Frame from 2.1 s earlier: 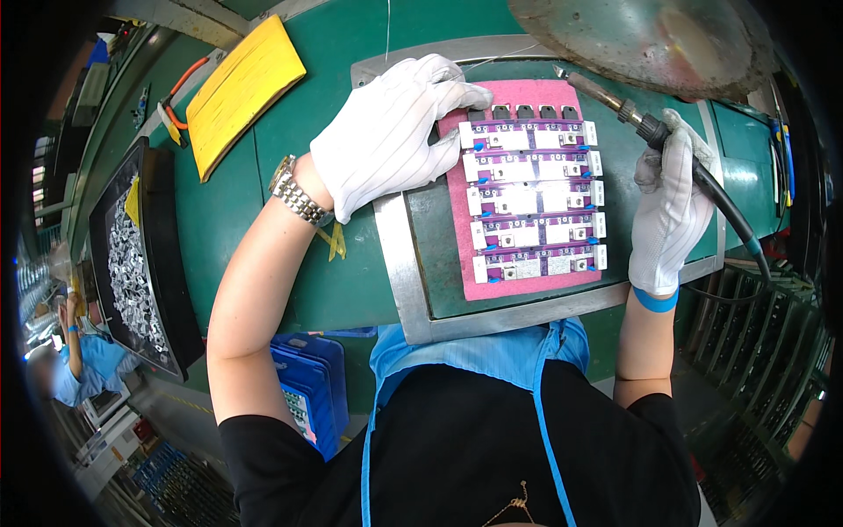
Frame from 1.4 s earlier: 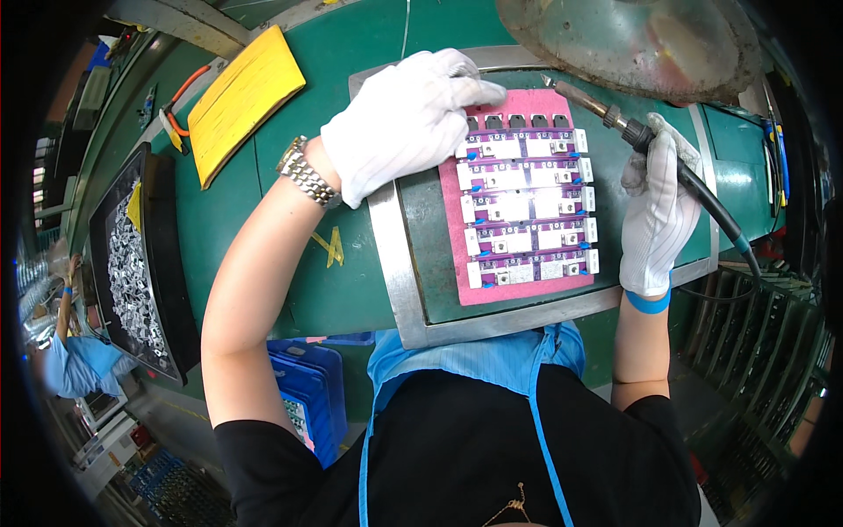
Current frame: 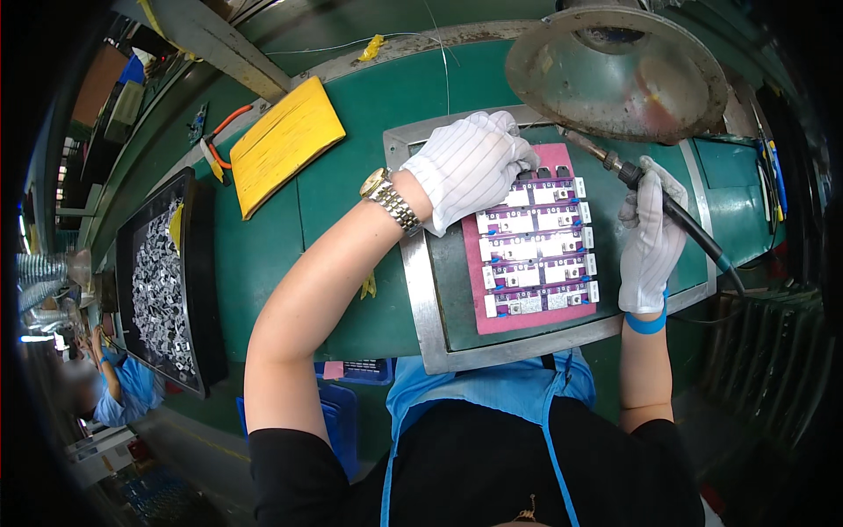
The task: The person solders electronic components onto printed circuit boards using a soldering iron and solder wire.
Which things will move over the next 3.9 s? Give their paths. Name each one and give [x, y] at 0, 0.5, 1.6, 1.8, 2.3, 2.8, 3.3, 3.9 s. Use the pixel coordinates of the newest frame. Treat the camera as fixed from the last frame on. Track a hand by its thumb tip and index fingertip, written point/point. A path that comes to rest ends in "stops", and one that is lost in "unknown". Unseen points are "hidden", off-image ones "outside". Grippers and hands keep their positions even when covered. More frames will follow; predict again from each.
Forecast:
soldering iron with black handle: [632, 175] [657, 201] [655, 189] [661, 199] [655, 227] [650, 247] [632, 240] [576, 288]
thin silver solder wire: [527, 125] hidden hidden hidden [441, 182] [385, 260] [371, 342] [341, 389]
left hand: [517, 165]/[524, 165] [549, 171]/[529, 168] [468, 171]/[475, 163] [454, 184]/[459, 168] [506, 317]/[531, 284] [406, 263]/[435, 229] [347, 344]/[327, 324] [265, 354]/[250, 333]
right hand: [647, 175]/[644, 162] [639, 197]/[650, 171] [655, 179]/[646, 162] [667, 192]/[660, 175] [634, 266]/[640, 229] [630, 278]/[631, 260] [606, 281]/[608, 282] [550, 318]/[545, 322]

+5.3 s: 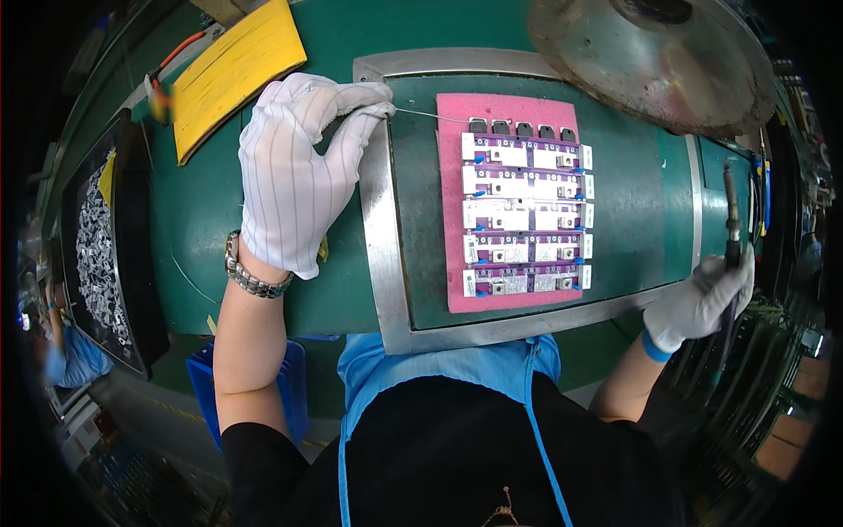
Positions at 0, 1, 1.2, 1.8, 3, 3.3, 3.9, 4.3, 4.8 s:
soldering iron with black handle: [732, 253] [650, 163] [645, 164] [649, 167] [656, 178] [609, 159] [586, 167] [579, 168] [577, 163]
thin silver solder wire: [411, 112] [432, 82] [427, 82] [419, 78] [382, 88] [372, 91] [398, 131] [405, 135] [417, 138]
left hand: [367, 110]/[370, 96] [381, 94]/[378, 78] [378, 98]/[372, 81] [373, 95]/[363, 83] [356, 100]/[358, 88] [329, 99]/[341, 71] [335, 137]/[367, 100] [340, 154]/[384, 105] [341, 159]/[403, 116]
right hand: [744, 271]/[745, 242] [649, 166]/[650, 142] [652, 168]/[650, 144] [660, 168]/[652, 145] [667, 171]/[664, 146] [626, 160]/[626, 142] [608, 166]/[606, 145] [597, 166]/[602, 141] [597, 165]/[591, 141]

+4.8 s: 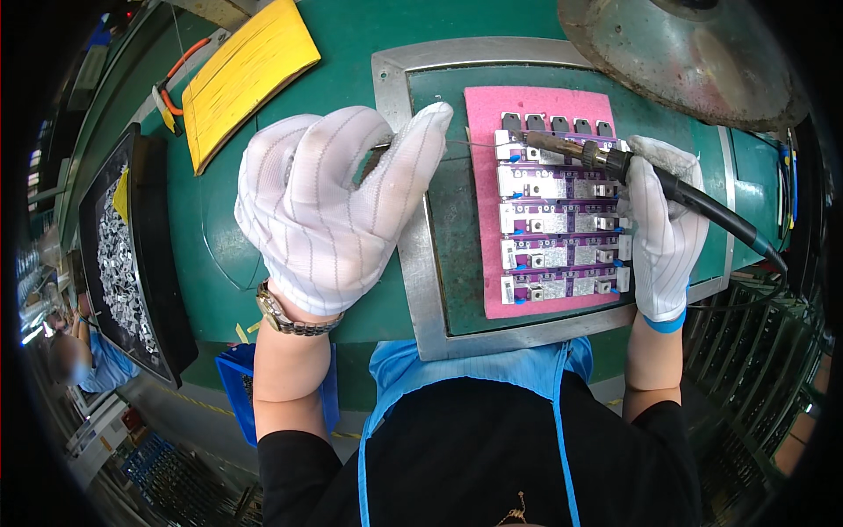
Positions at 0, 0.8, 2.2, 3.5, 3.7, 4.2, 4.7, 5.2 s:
soldering iron with black handle: [618, 165] [641, 163] [623, 167] [634, 157] [635, 156] [634, 165] [652, 146] hidden
thin silver solder wire: [456, 142] [457, 126] [471, 63] [471, 63] [471, 63] [471, 63] [471, 63] [219, 221]
left hand: [375, 166]/[442, 121] [371, 169]/[442, 118] [409, 123]/[455, 94] [480, 167]/[517, 108] [484, 168]/[520, 108] [474, 166]/[508, 108] [456, 131]/[485, 75] [417, 90]/[466, 68]
right hand: [638, 167]/[631, 141] [662, 162]/[658, 137] [640, 170]/[635, 143] [658, 159]/[650, 139] [658, 161]/[650, 139] [655, 168]/[647, 145] [669, 148]/[671, 130] [676, 154]/[685, 136]

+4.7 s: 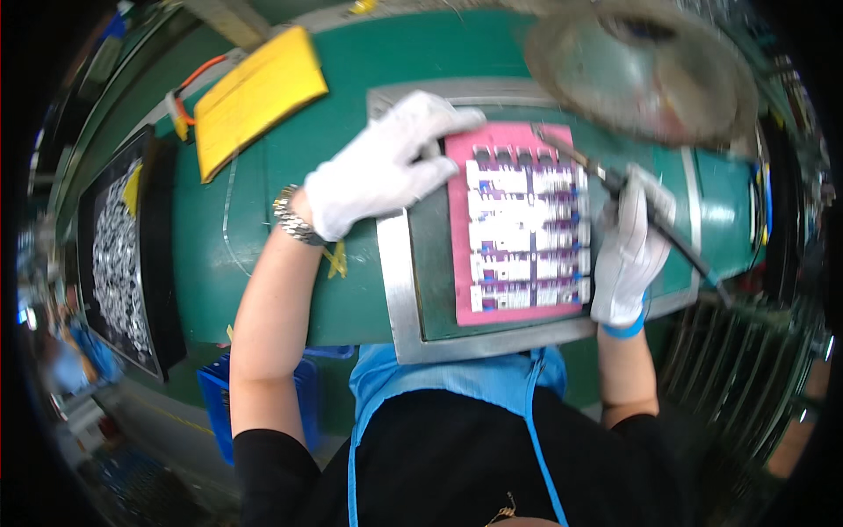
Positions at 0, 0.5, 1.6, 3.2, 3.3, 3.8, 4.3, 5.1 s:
soldering iron with black handle: [615, 184] hidden [663, 221] hidden hidden hidden [665, 207] [633, 211]
thin silver solder wire: [227, 224] [203, 258] [209, 245] [126, 397] [124, 401] [133, 395] [150, 392] [440, 143]
left hand: [448, 171]/[475, 124] [419, 134]/[460, 119] [400, 126]/[411, 108] unknown
right hand: [629, 185]/[633, 170] [637, 191]/[647, 175] [638, 183]/[637, 172] [656, 184]/[647, 169] [651, 178]/[643, 164] [657, 196]/[650, 182] [648, 174]/[649, 163] [653, 214]/[651, 199]

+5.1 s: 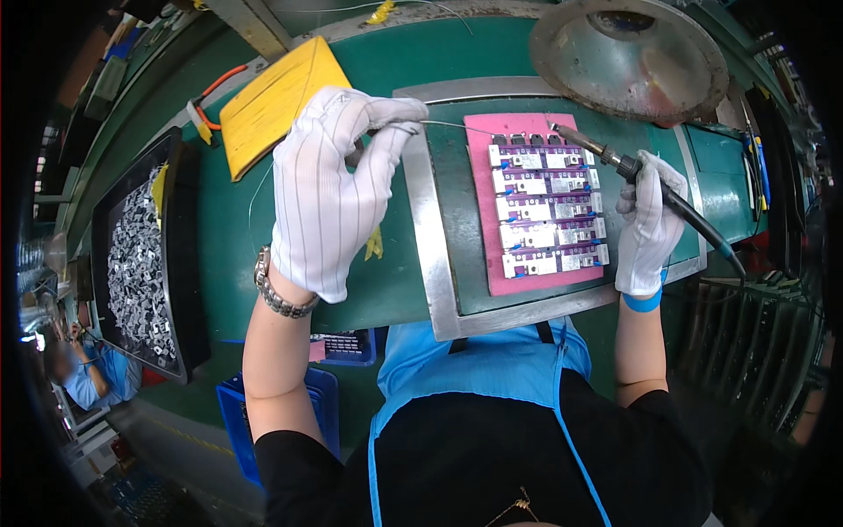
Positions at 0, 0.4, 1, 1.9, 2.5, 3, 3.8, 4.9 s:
soldering iron with black handle: [628, 167] [600, 185] [593, 187] [597, 194] [598, 197] [598, 199] [610, 199] [602, 200]
thin silver solder wire: [445, 124] [447, 141] [455, 146] [463, 148] [470, 143] [477, 152] [474, 150] [489, 155]
left hand: [400, 127]/[412, 112] [411, 146]/[423, 129] [421, 157]/[435, 137] [432, 160]/[444, 141] [438, 150]/[451, 133] [445, 158]/[460, 142] [441, 154]/[449, 143] [464, 165]/[472, 152]
right hand: [647, 166]/[643, 155] [620, 179]/[620, 165] [607, 185]/[615, 166] [610, 194]/[618, 176] [598, 203]/[614, 187] [612, 201]/[616, 186] [617, 204]/[632, 190] [602, 203]/[618, 191]

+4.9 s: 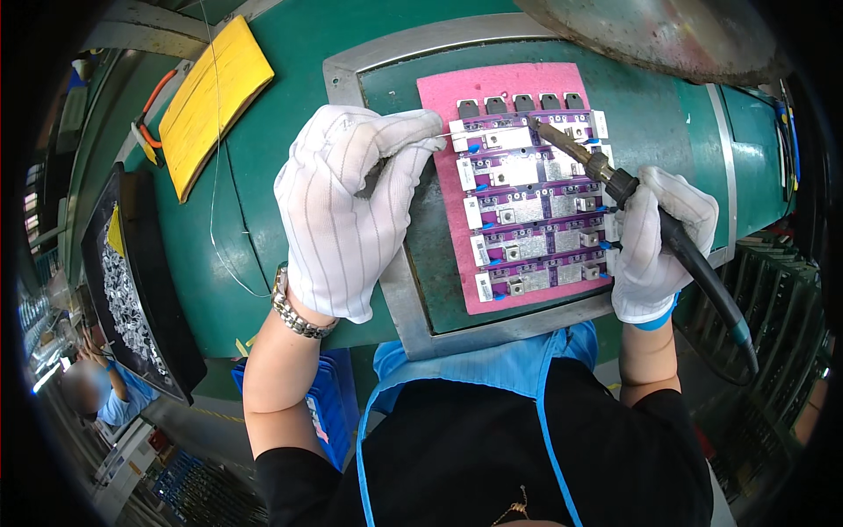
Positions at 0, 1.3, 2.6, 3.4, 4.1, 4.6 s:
soldering iron with black handle: [622, 187] [623, 190] [636, 191] [627, 203] [616, 204] [643, 206]
thin silver solder wire: [457, 133] [480, 126] [442, 91] [493, 123] [496, 119] [481, 102]
left hand: [424, 151]/[432, 133] [437, 138]/[452, 118] [386, 98]/[388, 77] [455, 128]/[459, 105] [458, 128]/[465, 111] [443, 109]/[451, 93]
right hand: [621, 189]/[644, 178] [623, 194]/[645, 184] [641, 196]/[663, 189] [634, 209]/[663, 202] [631, 210]/[643, 197] [651, 210]/[653, 212]

